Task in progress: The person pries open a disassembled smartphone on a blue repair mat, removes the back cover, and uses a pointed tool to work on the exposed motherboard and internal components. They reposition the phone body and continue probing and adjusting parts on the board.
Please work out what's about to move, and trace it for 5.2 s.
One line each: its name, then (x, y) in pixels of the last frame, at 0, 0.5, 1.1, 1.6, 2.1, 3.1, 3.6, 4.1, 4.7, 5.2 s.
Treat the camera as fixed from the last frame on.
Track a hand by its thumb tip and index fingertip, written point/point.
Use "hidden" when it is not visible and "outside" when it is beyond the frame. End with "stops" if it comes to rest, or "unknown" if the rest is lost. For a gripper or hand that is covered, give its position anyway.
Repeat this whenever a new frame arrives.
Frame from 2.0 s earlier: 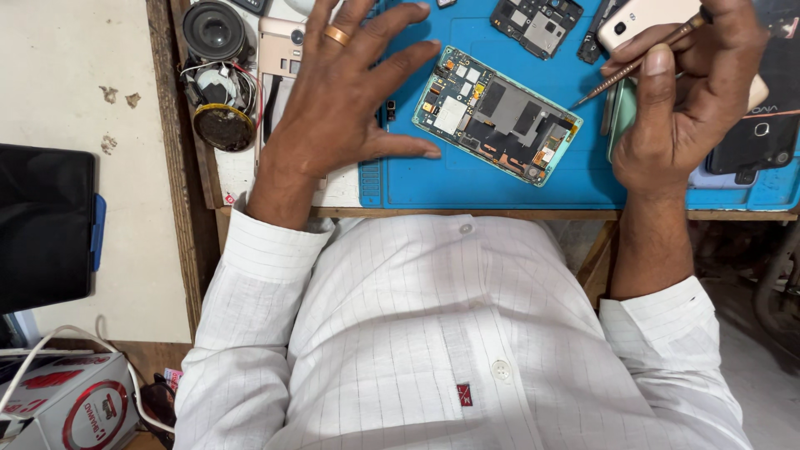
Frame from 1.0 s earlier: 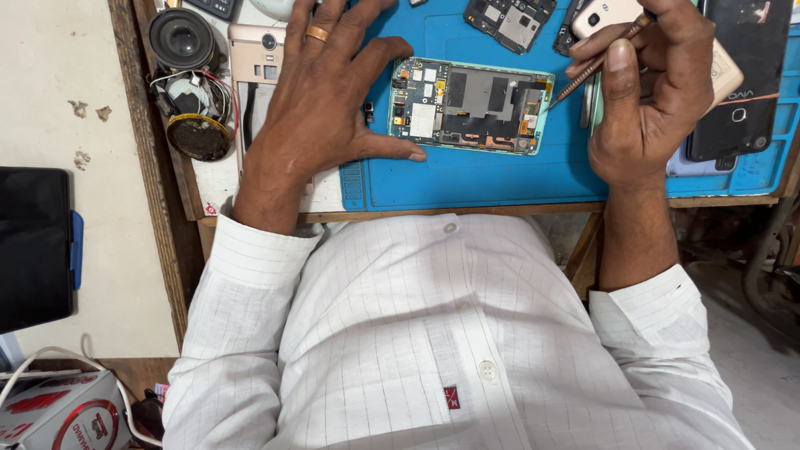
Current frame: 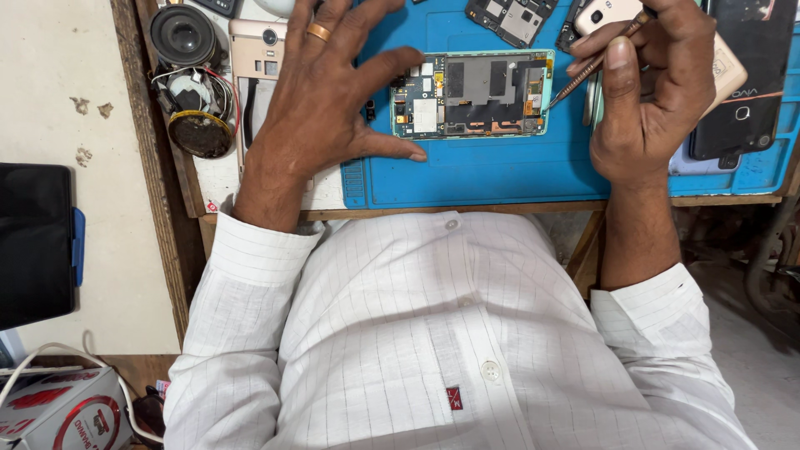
copper-colored pointed screwdriver: (598, 60) (602, 60) (599, 61) (599, 62) (601, 60) (601, 64) (603, 63) (611, 63) (612, 54) (606, 45)
left hand: (417, 168)/(417, 70) (429, 158)/(437, 89) (402, 160)/(393, 48) (400, 162)/(394, 54) (402, 163)/(396, 52) (400, 170)/(397, 60) (400, 168)/(396, 60) (392, 160)/(391, 60) (391, 165)/(389, 69) (394, 175)/(392, 68)
right hand: (618, 45)/(638, 1) (619, 46)/(639, 2) (618, 45)/outside (616, 46)/(638, 2) (619, 47)/outside (618, 50)/(645, 5) (619, 49)/(647, 4) (635, 46)/outside (627, 43)/(632, 29) (582, 67)/(631, 15)

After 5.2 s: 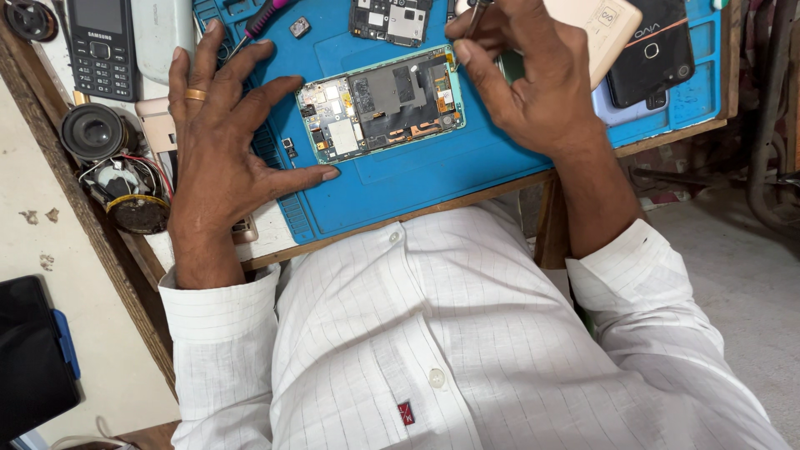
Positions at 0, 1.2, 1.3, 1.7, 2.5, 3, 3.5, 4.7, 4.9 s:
copper-colored pointed screwdriver: (476, 19) (478, 23) (479, 24) (475, 29) (474, 33) (474, 34) (471, 49) (473, 50) (477, 44)
right hand: (467, 44)/outside (465, 45)/outside (466, 44)/outside (466, 45)/outside (464, 55)/outside (463, 60)/outside (462, 77)/(470, 9) (461, 77)/outside (461, 75)/outside

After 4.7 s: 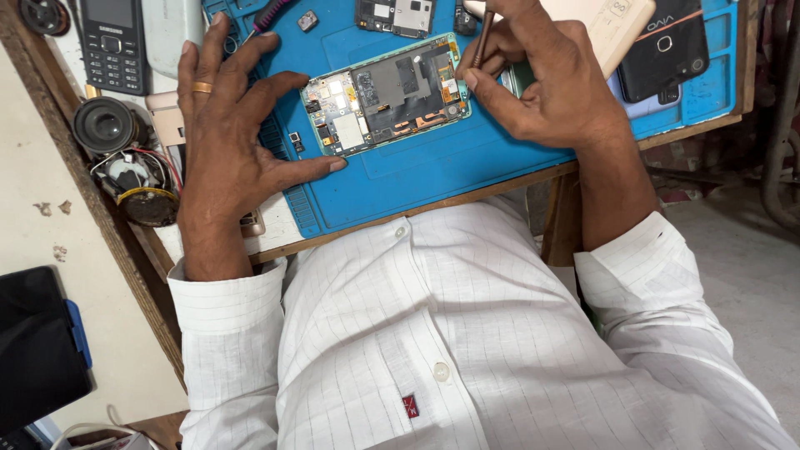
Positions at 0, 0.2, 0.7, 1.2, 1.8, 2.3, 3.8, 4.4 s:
copper-colored pointed screwdriver: (482, 40) (487, 35) (487, 35) (476, 46) (464, 69) (480, 53) (473, 17) (397, 70)
right hand: (470, 68)/outside (470, 66)/outside (464, 65)/outside (457, 75)/outside (451, 94)/(459, 39) (463, 79)/(478, 7) (462, 32)/outside (398, 69)/(399, 21)

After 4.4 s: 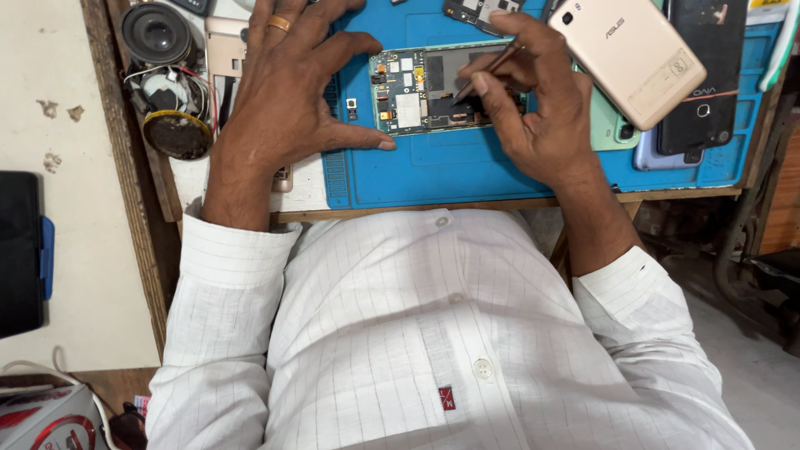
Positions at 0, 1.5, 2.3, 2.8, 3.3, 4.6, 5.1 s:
copper-colored pointed screwdriver: (488, 70) (547, 54) (527, 68) (518, 76) (526, 75) (537, 65) (520, 72)
right hand: (486, 70)/(511, 25) (542, 54)/outside (523, 73)/(550, 32) (511, 82)/(533, 42) (519, 78)/(539, 36) (536, 70)/(567, 18) (515, 77)/(538, 43)

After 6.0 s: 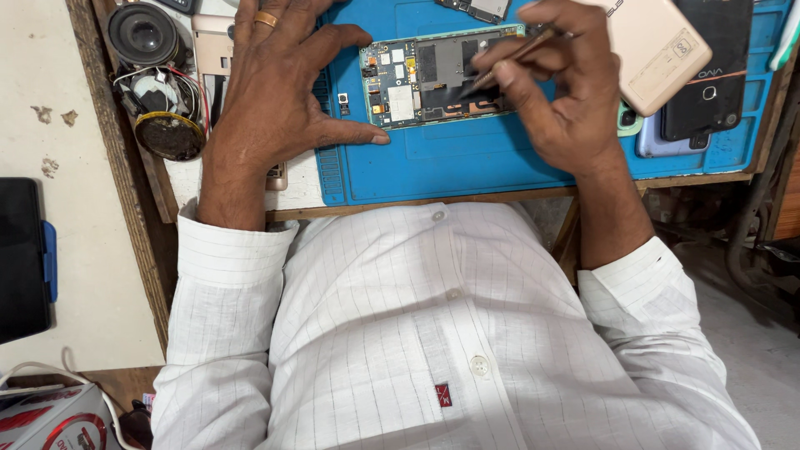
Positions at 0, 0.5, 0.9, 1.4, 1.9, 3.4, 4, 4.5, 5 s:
opened smartphone with mint-green frame: (441, 77) (441, 76) (441, 77) (443, 77) (440, 76) (487, 62) (515, 58) (499, 65) (497, 64)
copper-colored pointed screwdriver: (510, 60) (498, 73) (543, 38) (539, 36) (497, 67) outside outside (600, 15) (591, 7)
left hand: (378, 156)/(363, 47) (378, 155)/(363, 47) (376, 156)/(362, 47) (378, 158)/(365, 43) (376, 156)/(364, 43) (501, 50)/(489, 33) (451, 73)/(434, 14) (440, 145)/(426, 25) (438, 138)/(424, 36)
right hand: (501, 65)/(520, 25) (498, 71)/(518, 32) (541, 37)/outside (562, 26)/outside (497, 72)/(511, 28) outside outside (594, 11)/(579, 22) (600, 4)/(580, 15)

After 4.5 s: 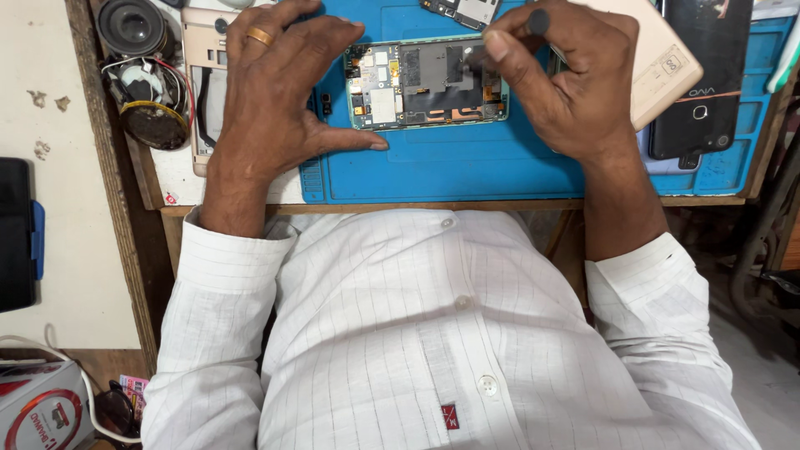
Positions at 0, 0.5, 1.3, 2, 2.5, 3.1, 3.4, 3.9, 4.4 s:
copper-colored pointed screwdriver: (510, 41) (501, 32) (503, 33) (523, 5) (490, 13) (525, 27) (530, 19) (528, 29) (535, 30)
left hand: (375, 159)/(354, 41) (373, 152)/(354, 51) (436, 84)/(422, 70) (358, 85)/(322, 23) (366, 154)/(338, 39) (360, 155)/(344, 55) (360, 160)/(341, 57) (361, 166)/(339, 63) (361, 163)/(341, 64)
right hand: (499, 37)/(495, 46) (506, 31)/(495, 40) (530, 24)/(507, 25) (534, 20)/(510, 9) (496, 31)/(486, 10) (523, 23)/(507, 2) (525, 16)/(507, 5) (523, 30)/(500, 17) (524, 29)/(502, 20)

